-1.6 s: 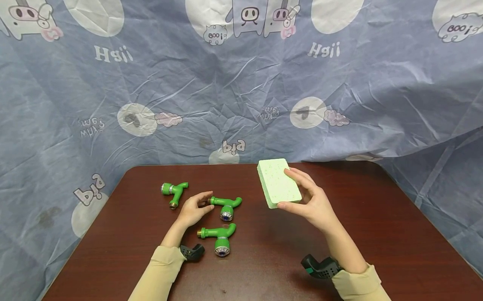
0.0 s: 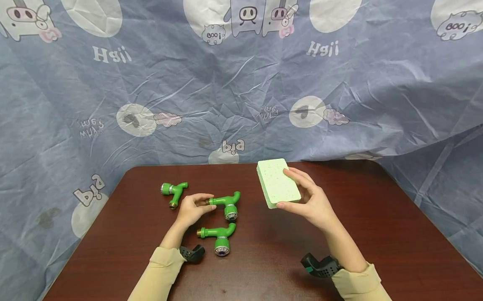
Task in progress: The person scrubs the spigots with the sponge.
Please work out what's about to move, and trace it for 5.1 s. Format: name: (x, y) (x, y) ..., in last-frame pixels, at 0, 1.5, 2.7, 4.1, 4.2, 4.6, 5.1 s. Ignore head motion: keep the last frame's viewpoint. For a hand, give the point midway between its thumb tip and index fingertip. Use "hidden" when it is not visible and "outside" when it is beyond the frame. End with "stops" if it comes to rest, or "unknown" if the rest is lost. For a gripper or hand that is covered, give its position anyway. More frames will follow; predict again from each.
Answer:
pale green sponge: (278, 182) (262, 197) (266, 193) (264, 199) (266, 196) (261, 201) (262, 202)
green spigot with chrome cap: (229, 203) (243, 198) (245, 199) (242, 197) (245, 198) (238, 199) (238, 195)
left hand: (219, 202) (234, 196) (235, 196) (234, 195) (234, 195) (240, 199) (232, 194)
right hand: (287, 188) (271, 202) (275, 199) (273, 204) (275, 202) (270, 206) (271, 206)

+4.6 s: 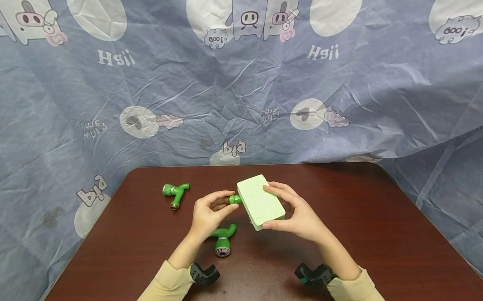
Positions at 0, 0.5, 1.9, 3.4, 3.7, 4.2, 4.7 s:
pale green sponge: (261, 201) (262, 203) (271, 191) (276, 184) (277, 185) (280, 182) (272, 188)
green spigot with chrome cap: (239, 200) (239, 195) (246, 198) (251, 200) stops
right hand: (270, 206) (271, 207) (280, 197) (285, 189) (285, 189) (289, 188) (281, 194)

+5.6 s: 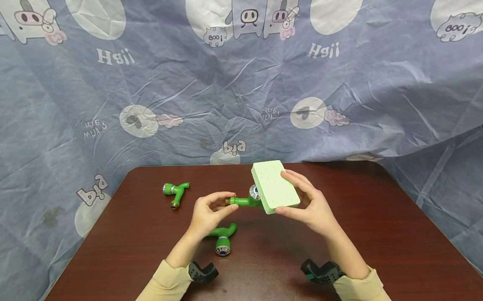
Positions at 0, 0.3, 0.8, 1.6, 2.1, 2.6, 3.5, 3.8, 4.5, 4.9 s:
pale green sponge: (275, 186) (267, 192) (274, 189) (269, 193) (279, 184) stops

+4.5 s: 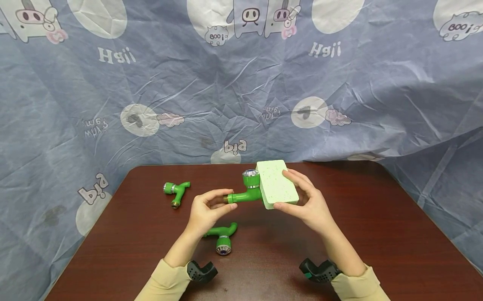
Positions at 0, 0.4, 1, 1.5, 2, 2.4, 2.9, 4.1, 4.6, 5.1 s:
pale green sponge: (277, 184) (277, 184) (278, 183) (272, 188) (264, 196) stops
green spigot with chrome cap: (251, 191) (251, 192) (250, 191) (250, 193) (243, 198) stops
right hand: (286, 189) (286, 189) (286, 189) (280, 194) (274, 201) (277, 198) (275, 200) (277, 198) (272, 201) (273, 200)

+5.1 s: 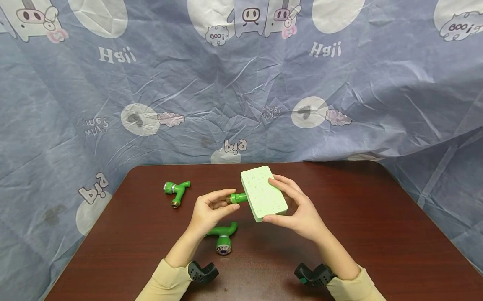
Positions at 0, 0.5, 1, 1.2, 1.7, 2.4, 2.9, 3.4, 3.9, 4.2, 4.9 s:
pale green sponge: (264, 193) (264, 193) (265, 191) (265, 191) (266, 190) (258, 197) (265, 190) (261, 195) (260, 194) (257, 197) (273, 185)
green spigot with chrome cap: (243, 197) (243, 198) (245, 199) (245, 199) (244, 195) (236, 195) (241, 191) (238, 194) (237, 192) (233, 193) (224, 178)
left hand: (241, 199) (242, 201) (242, 199) (242, 199) (237, 195) (240, 195) (235, 192) (237, 194) (235, 192) (237, 193) (219, 185)
right hand: (273, 199) (273, 199) (275, 197) (274, 198) (275, 197) (268, 203) (274, 198) (271, 201) (270, 201) (266, 203) (282, 192)

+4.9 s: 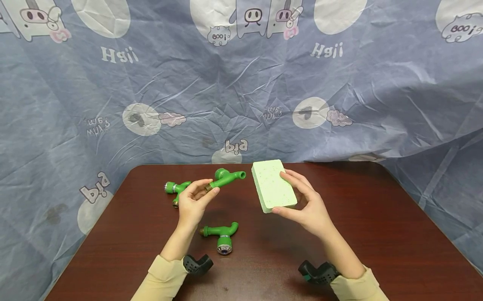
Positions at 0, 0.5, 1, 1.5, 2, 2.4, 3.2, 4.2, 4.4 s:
green spigot with chrome cap: (226, 178) (210, 175) (205, 179) (202, 185) (201, 190) (203, 191) stops
left hand: (220, 185) (209, 185) (207, 190) (205, 196) (206, 199) (208, 200) (208, 201) (209, 198) (210, 196)

